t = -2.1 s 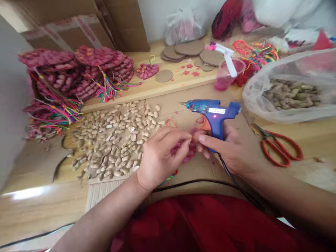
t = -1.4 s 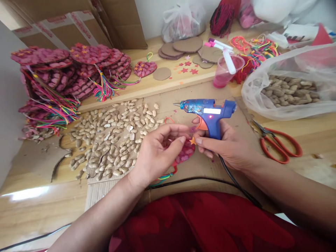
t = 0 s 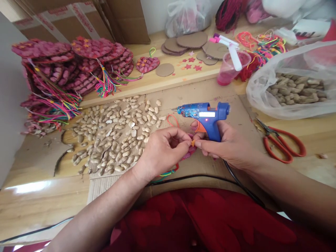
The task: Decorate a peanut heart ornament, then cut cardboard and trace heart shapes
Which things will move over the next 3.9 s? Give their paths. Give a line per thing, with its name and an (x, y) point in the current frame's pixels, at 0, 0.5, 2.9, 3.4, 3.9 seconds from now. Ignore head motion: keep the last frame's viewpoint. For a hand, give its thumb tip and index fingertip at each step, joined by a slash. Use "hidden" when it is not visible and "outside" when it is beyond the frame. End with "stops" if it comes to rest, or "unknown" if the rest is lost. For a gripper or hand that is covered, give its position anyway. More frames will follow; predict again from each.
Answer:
blue hot glue gun: (207, 118) (207, 118) (203, 132) (210, 144) (201, 142)
small orange star: (193, 143) (193, 143) (177, 230) hidden hidden
left hand: (193, 144)/(191, 145) (194, 145)/(190, 147) (139, 228)/(150, 209) (168, 178)/(172, 171) (166, 177)/(171, 170)
right hand: (193, 143)/(198, 131) (192, 144)/(197, 130) (190, 144)/(205, 154) (200, 161)/(206, 160) (194, 160)/(198, 160)

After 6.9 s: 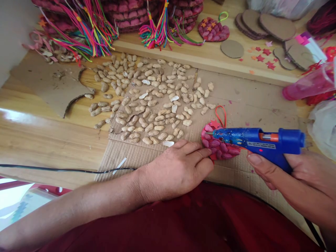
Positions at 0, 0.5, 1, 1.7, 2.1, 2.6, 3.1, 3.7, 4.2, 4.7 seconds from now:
blue hot glue gun: hidden hidden (311, 130) (284, 134) (279, 133) (278, 134) (281, 134) (279, 136) (272, 137) (274, 136)
small orange star: hidden hidden hidden (206, 145) (209, 146) (213, 147) (218, 148) (239, 155) (236, 156) (209, 129)
left hand: (207, 168)/(209, 163) (206, 168)/(208, 164) (209, 167)/(212, 168) (206, 134)/(201, 136) (203, 150)/(200, 147) (200, 145)/(200, 147) (223, 146)/(216, 151) (242, 154)/(236, 158) (240, 158)/(234, 159) (211, 128)/(205, 131)

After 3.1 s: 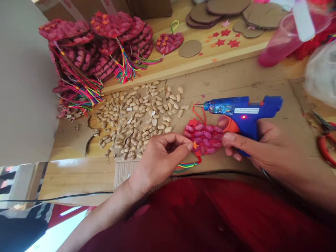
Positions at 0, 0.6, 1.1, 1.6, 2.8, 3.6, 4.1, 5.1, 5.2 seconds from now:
blue hot glue gun: (245, 114) (240, 118) (235, 121) (244, 117) (237, 118) stops
small orange star: (195, 146) (214, 146) (213, 148) (186, 130) stops
left hand: (194, 143)/(193, 149) (212, 146)/(211, 150) (214, 150)/(210, 151) (184, 130)/(181, 133) (183, 131)/(181, 135) (182, 133)/(181, 136) (181, 133)/(182, 135) (179, 143)/(188, 133) (180, 144)/(188, 134)
right hand: (220, 136)/(223, 132) (217, 147)/(223, 137) (214, 148)/(220, 138) (223, 132)/(222, 132) (220, 131)/(221, 130) stops

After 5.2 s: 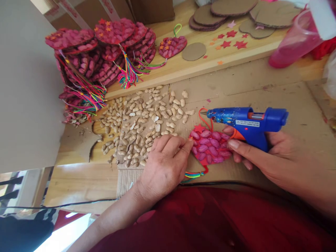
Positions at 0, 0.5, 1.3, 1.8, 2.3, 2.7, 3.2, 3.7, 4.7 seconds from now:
blue hot glue gun: (247, 125) (247, 124) (247, 124) (273, 114) outside (331, 92) outside (289, 119) (282, 114)
small orange star: (220, 62) (220, 62) (220, 62) (220, 62) (220, 62) (222, 77) (226, 102) (232, 141) hidden
left hand: (185, 152)/(193, 141) (188, 153)/(194, 144) (182, 152)/(193, 141) (180, 145)/(192, 131) (206, 78)/(206, 80) (216, 69)/(218, 68) (248, 85)/(235, 91) (240, 142)/(236, 143) (227, 149)/(250, 137)
right hand: (228, 140)/(234, 142) (227, 141)/(231, 141) (228, 141)/(229, 138) (246, 129)/(240, 126) (291, 111)/(286, 106) (287, 110)/(282, 110) (288, 109)/(280, 106) (242, 145)/(244, 128) (245, 145)/(248, 130)

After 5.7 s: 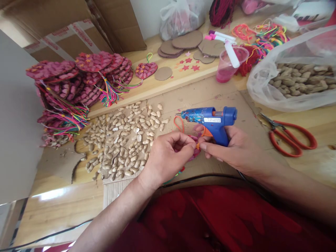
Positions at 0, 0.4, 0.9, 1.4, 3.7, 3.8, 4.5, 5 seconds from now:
blue hot glue gun: (212, 122) (216, 119) (214, 119) (213, 120) hidden (219, 139) (210, 125) (208, 125)
small orange star: (198, 146) (199, 141) (197, 143) (198, 144) hidden hidden (179, 144) (180, 143)
left hand: (197, 143)/(196, 148) (202, 145)/(198, 147) (197, 145)/(195, 149) (198, 146)/(196, 147) (177, 174)/(180, 175) (177, 174)/(180, 175) (176, 146)/(177, 149) (176, 145)/(176, 148)
right hand: (197, 143)/(204, 138) (199, 140)/(202, 129) stops

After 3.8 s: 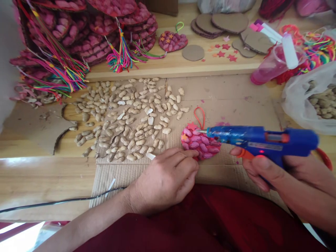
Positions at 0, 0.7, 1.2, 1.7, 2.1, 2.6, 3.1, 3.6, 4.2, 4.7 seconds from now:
blue hot glue gun: (261, 145) (245, 126) (243, 126) (241, 126) (242, 127) (242, 126) (250, 126) (246, 127) stops
left hand: (193, 171)/(196, 172) (195, 139)/(194, 143) (195, 139)/(193, 142) (193, 137)/(193, 141) (193, 137)/(193, 140) (188, 147)/(201, 141) (190, 152)/(200, 142) (188, 155)/(199, 139) (190, 153)/(199, 140) (191, 155)/(198, 143)
right hand: (241, 164)/(251, 170) (229, 137)/(228, 143) (230, 137)/(226, 144) (227, 138)/(227, 147) (228, 138)/(228, 146) (228, 138)/(224, 142) (229, 139)/(229, 141) (228, 138)/(226, 142) (227, 139)/(224, 141) (226, 139)/(226, 142)

